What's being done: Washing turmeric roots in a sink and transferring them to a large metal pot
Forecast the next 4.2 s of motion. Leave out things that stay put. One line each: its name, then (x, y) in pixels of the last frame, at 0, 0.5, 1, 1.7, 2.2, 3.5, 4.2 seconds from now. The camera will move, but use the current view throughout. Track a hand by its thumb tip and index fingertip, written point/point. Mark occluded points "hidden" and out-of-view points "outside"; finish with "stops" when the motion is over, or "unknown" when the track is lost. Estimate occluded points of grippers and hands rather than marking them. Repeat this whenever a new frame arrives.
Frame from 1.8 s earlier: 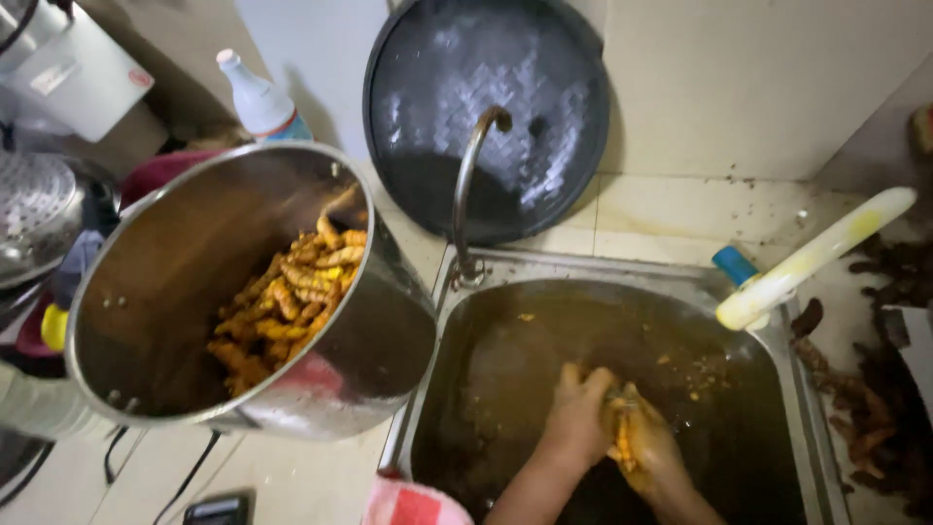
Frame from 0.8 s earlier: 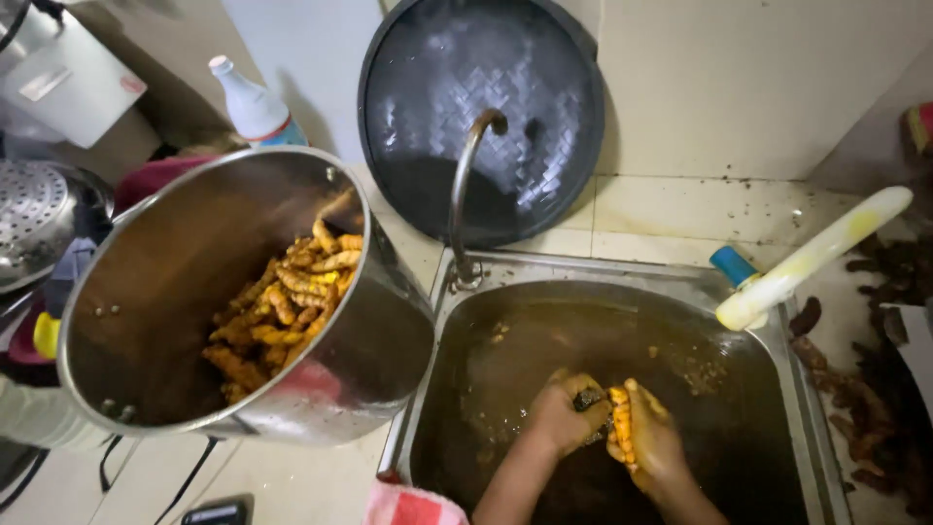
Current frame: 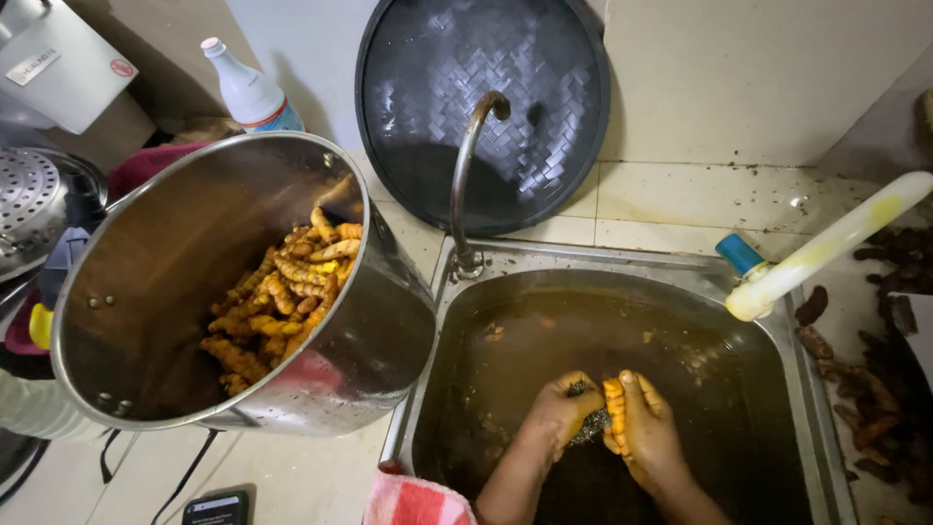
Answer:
steel wool scrubber: (589, 423) (590, 425) (595, 422) (593, 421) (592, 428) (627, 393) (589, 447)
single turmeric root: (615, 414) (615, 416) (624, 415) (624, 411) (613, 407) (625, 434) (651, 397)
left hand: (603, 396)/(601, 394) (611, 397)/(603, 397) (614, 399)/(609, 392) (614, 395)/(605, 390) (609, 401)/(597, 395) (635, 384)/(614, 381) (602, 442)/(594, 419)
right hand: (630, 375)/(616, 385) (630, 377)/(615, 387) (632, 374)/(616, 388) (633, 372)/(616, 382) (626, 377)/(610, 391) (623, 390)/(604, 384) (683, 359)/(650, 347)

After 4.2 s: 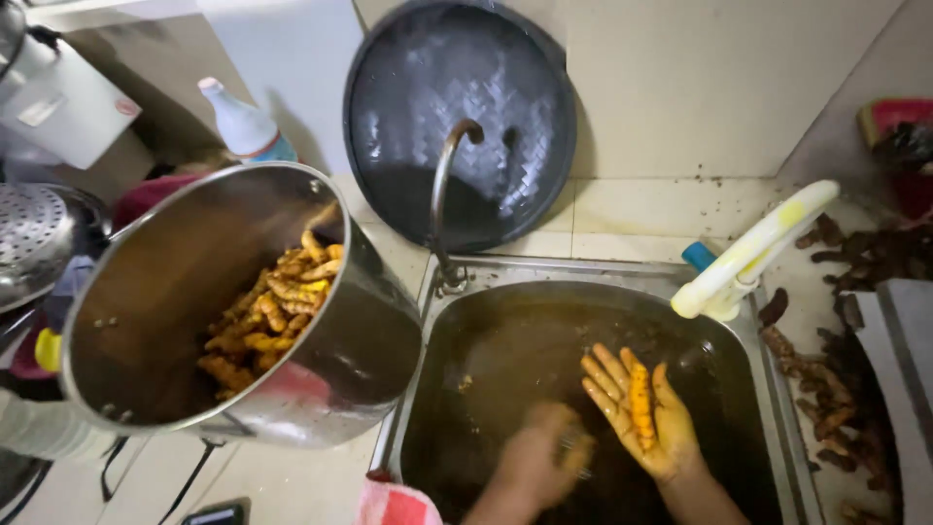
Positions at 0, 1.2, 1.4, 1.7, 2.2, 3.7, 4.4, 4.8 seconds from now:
steel wool scrubber: (573, 449) (569, 455) (503, 413) (538, 507) (158, 353) (500, 418) (515, 404) (488, 399)
single turmeric root: (641, 404) (583, 435) (573, 428) (572, 426) (234, 256) (259, 297) stops
left hand: (585, 444)/(577, 423) (570, 443)/(555, 425) (516, 410)/(504, 403) (556, 464)/(557, 459) (199, 320)/(85, 274) (520, 419)/(502, 409) (524, 425)/(506, 412) (507, 384)/(482, 379)
right hand: (660, 361)/(627, 350) (595, 453)/(570, 444) (589, 480)/(576, 435) (574, 489)/(583, 424) (656, 407)/(653, 403) (613, 391)/(607, 369) (561, 478)/(551, 465) (599, 425)/(559, 421)

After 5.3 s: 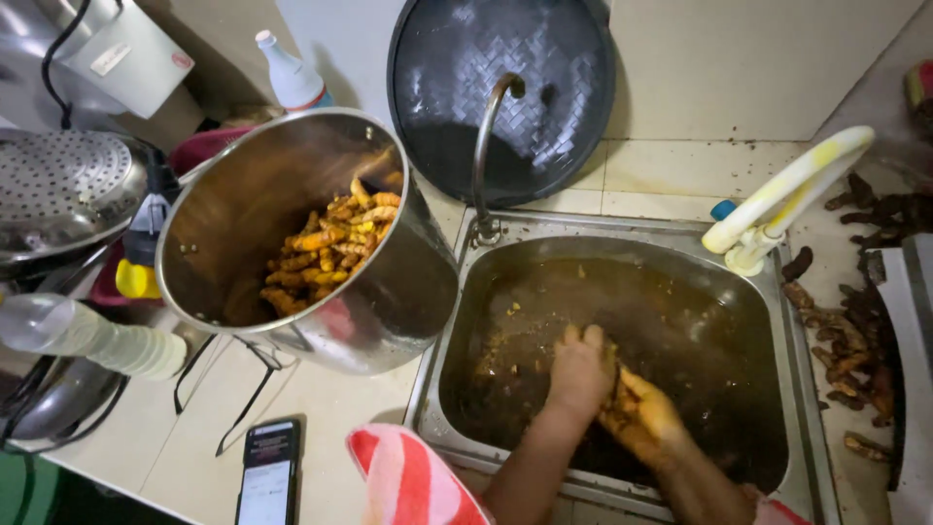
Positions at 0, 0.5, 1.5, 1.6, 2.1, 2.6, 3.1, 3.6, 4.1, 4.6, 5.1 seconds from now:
steel wool scrubber: (606, 354) (585, 350) (620, 353) (631, 372) (551, 355) (607, 358) (581, 352) (556, 347) (570, 364) (586, 382) (604, 402)
handful of turmeric roots: (622, 401) (609, 391) (622, 410) (636, 403) (624, 382) (624, 397) (624, 392) (624, 388) (639, 403) (623, 401) (618, 377)
left hand: (612, 351)/(598, 342) (579, 332)/(555, 326) (624, 358)/(607, 345) (645, 385)/(623, 366) (557, 372)/(540, 350) (614, 358)/(595, 349) (632, 401)/(624, 377) (569, 353)/(551, 316) (636, 402)/(622, 381) (590, 365)/(594, 355) (632, 419)/(601, 380)
right hand: (623, 372)/(609, 368) (638, 356)/(593, 351) (618, 382)/(624, 389) (617, 375)/(619, 382) (628, 356)/(609, 353) (620, 365)/(620, 376) (620, 367)/(615, 372) (625, 364)/(615, 361) (619, 362)/(617, 369) (616, 368)/(612, 371) (632, 356)/(610, 342)

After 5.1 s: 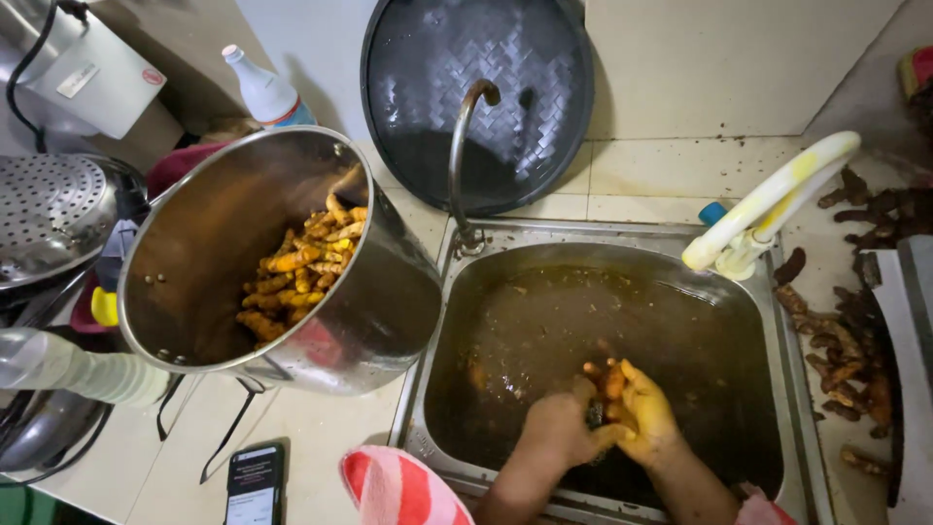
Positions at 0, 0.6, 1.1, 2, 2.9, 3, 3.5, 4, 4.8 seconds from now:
steel wool scrubber: (595, 414) (573, 399) (598, 372) hidden hidden hidden (588, 346) (570, 345) (546, 343)
handful of turmeric roots: (611, 385) (594, 391) (605, 418) (623, 385) (623, 420) (607, 404) (602, 410) (622, 423) (612, 387)
left hand: (624, 431)/(592, 391) (592, 396)/(578, 378) (592, 380)/(585, 357) (542, 369)/(549, 351) (632, 367)/(616, 359) (585, 334)/(567, 319) (600, 352)/(581, 332) (613, 373)/(616, 364) (563, 353)/(541, 333)
right hand: (624, 364)/(602, 349) (599, 370)/(584, 384) (596, 382)/(593, 393) (630, 360)/(619, 369) (615, 376)/(619, 395) (600, 374)/(605, 392) (597, 378)/(592, 385) (608, 376)/(603, 382) (617, 367)/(599, 366)

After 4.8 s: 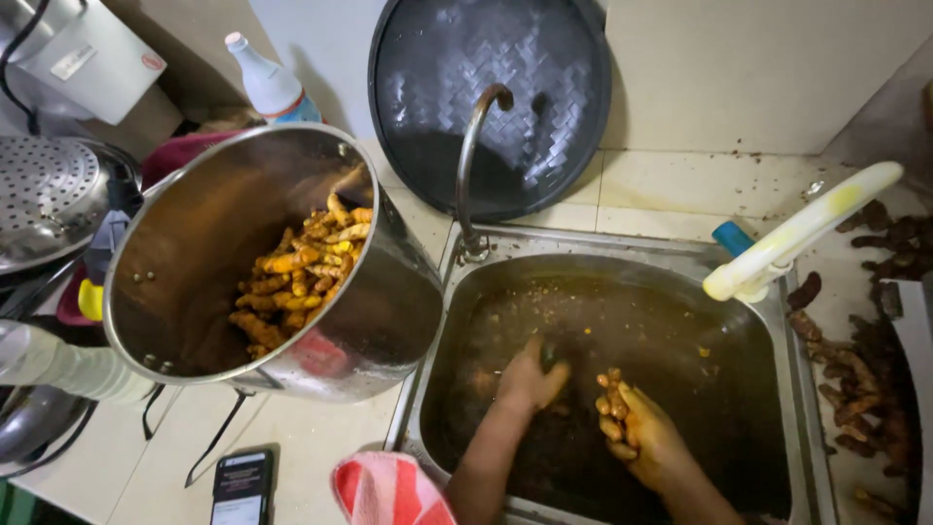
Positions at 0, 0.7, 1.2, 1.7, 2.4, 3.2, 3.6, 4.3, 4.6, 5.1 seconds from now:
steel wool scrubber: (547, 354) (599, 358) (549, 355) (588, 355) (542, 378) (553, 344) (551, 362) (529, 355) (571, 365) (602, 372)
handful of turmeric roots: (614, 404) (607, 426) (613, 396) (602, 423) (611, 407) (600, 406) (594, 408) (605, 403) (604, 418) (606, 434)
left hand: (564, 366)/(542, 343) (606, 362)/(589, 351) (565, 375)/(545, 351) (595, 360)/(581, 350) (559, 394)/(537, 355) (562, 349)/(550, 335) (565, 365)/(555, 341) (544, 356)/(519, 331) (576, 372)/(562, 339) (613, 381)/(599, 362)
right hand: (620, 383)/(601, 381) (606, 389)/(610, 416) (622, 381)/(605, 363) (596, 396)/(603, 418) (611, 389)/(588, 378) (607, 393)/(587, 369) (585, 413)/(580, 385) (605, 399)/(583, 374) (598, 395)/(597, 395) (609, 392)/(603, 426)

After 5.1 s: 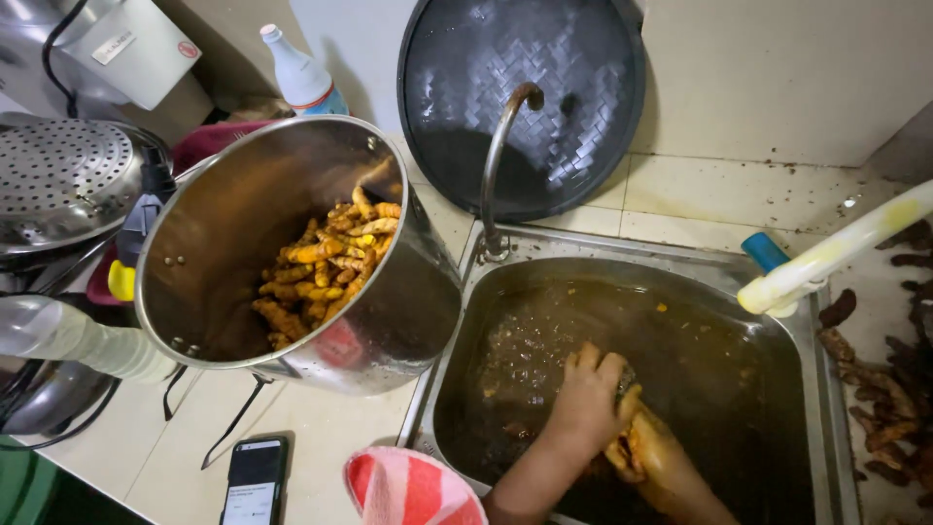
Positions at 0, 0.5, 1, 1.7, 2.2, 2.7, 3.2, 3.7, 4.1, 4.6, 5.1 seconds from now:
steel wool scrubber: (622, 379) (613, 376) (603, 373) (626, 381) (632, 386) (622, 383) (613, 381) (586, 364) (566, 352) (634, 404) (596, 399)
handful of turmeric roots: (624, 442) (624, 411) (622, 436) (633, 430) (632, 439) (626, 414) (632, 431) (640, 443) (635, 416) (637, 454) (623, 439)
left hand: (634, 389)/(620, 368) (594, 348)/(587, 349) (621, 376)/(600, 360) (632, 383)/(612, 369) (636, 400)/(622, 379) (586, 351)/(573, 325) (614, 378)/(602, 350) (619, 418)/(624, 382) (577, 347)/(557, 329) (644, 422)/(627, 380) (602, 386)/(601, 384)
right hand: (629, 400)/(620, 434) (632, 394)/(602, 397) (622, 397)/(617, 406) (630, 396)/(622, 390) (625, 404)/(612, 405) (630, 399)/(608, 379) (632, 394)/(621, 403) (641, 395)/(626, 416) (633, 394)/(610, 385) (627, 425)/(637, 435) (625, 404)/(626, 423)

